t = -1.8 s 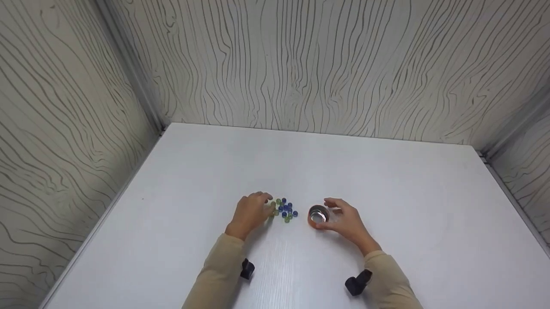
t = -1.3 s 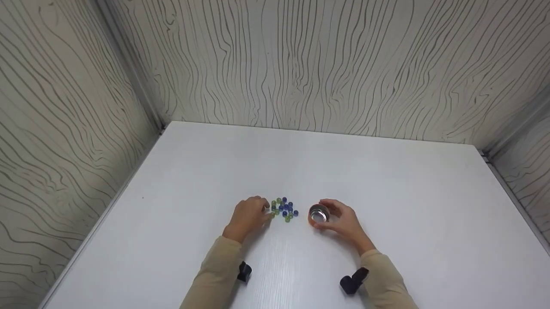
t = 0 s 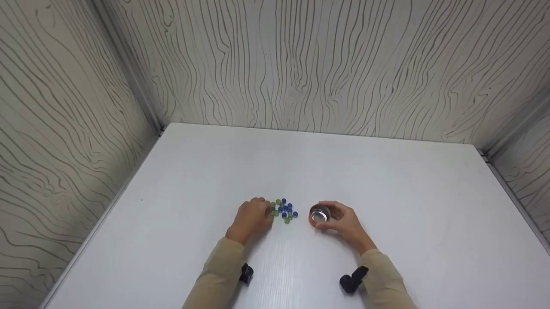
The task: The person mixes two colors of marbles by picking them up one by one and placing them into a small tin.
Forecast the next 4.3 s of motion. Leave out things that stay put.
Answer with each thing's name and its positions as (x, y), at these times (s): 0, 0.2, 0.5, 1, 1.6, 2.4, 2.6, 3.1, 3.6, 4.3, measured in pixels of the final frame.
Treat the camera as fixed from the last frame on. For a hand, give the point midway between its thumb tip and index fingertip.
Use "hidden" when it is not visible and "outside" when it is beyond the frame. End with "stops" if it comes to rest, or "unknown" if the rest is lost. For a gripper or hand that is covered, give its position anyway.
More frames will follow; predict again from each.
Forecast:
green glass marble: (271, 213) (274, 211) (280, 208) (297, 207) (314, 209) (316, 218) (316, 218) (316, 218) (316, 218) hidden
left hand: (277, 220) (279, 219) (286, 217) (304, 213) (318, 220) (319, 218) (315, 218) (305, 216) (294, 213) (279, 210)

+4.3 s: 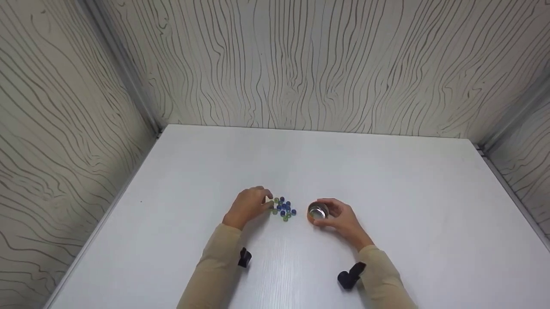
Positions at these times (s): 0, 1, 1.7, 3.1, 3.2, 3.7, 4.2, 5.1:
green glass marble: (271, 203) (271, 202) (271, 201) (285, 201) (288, 202) (295, 205) (301, 207) (309, 209)
left hand: (278, 208) (277, 208) (278, 207) (293, 208) (295, 209) (303, 212) (308, 213) (315, 214)

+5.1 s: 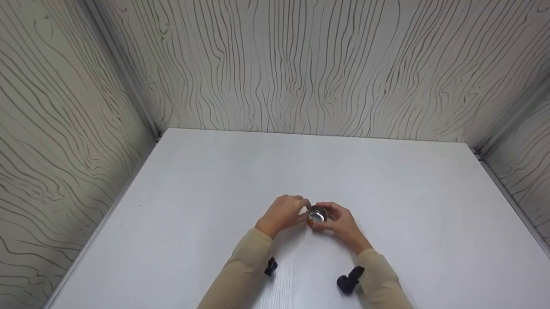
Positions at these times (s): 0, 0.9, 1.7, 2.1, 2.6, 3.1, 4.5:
left hand: (314, 217) (317, 219) (309, 220) (304, 219) (298, 218) (289, 218) (275, 217)

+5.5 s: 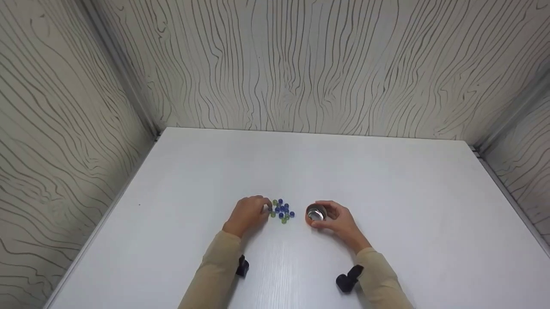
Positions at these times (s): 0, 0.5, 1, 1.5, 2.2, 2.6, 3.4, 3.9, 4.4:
blue glass marble: (270, 209) (269, 210) (269, 208) (274, 205) (278, 206) (281, 205) (288, 206) (293, 207) (300, 209)
left hand: (275, 216) (275, 216) (275, 214) (279, 213) (285, 213) (287, 212) (295, 214) (298, 214) (306, 216)

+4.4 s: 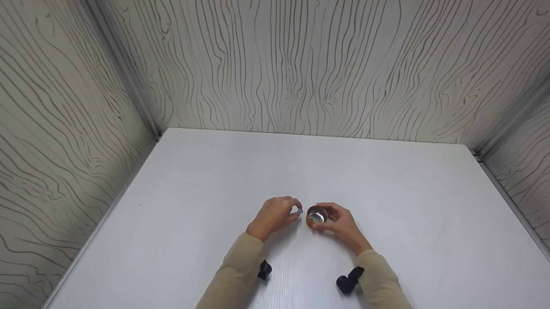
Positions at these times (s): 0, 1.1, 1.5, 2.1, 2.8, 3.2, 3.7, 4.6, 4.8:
blue glass marble: (301, 211) (307, 212) (310, 212) (313, 218) (313, 218) (313, 218) hidden hidden hidden
left hand: (307, 218) (313, 219) (315, 219) (314, 220) (302, 214) (296, 213) (289, 214) (281, 218) (280, 219)

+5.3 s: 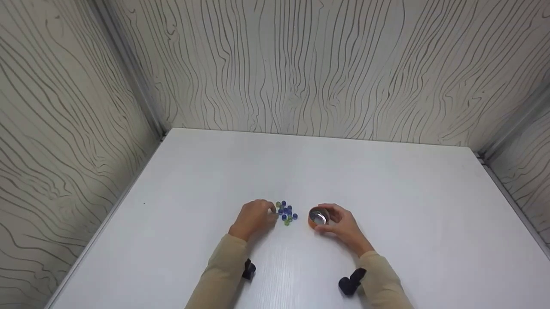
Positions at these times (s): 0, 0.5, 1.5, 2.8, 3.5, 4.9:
green glass marble: (276, 215) (276, 214) (276, 213) (288, 214) (297, 215) (310, 216)
left hand: (281, 221) (282, 221) (281, 221) (295, 222) (303, 222) (316, 222)

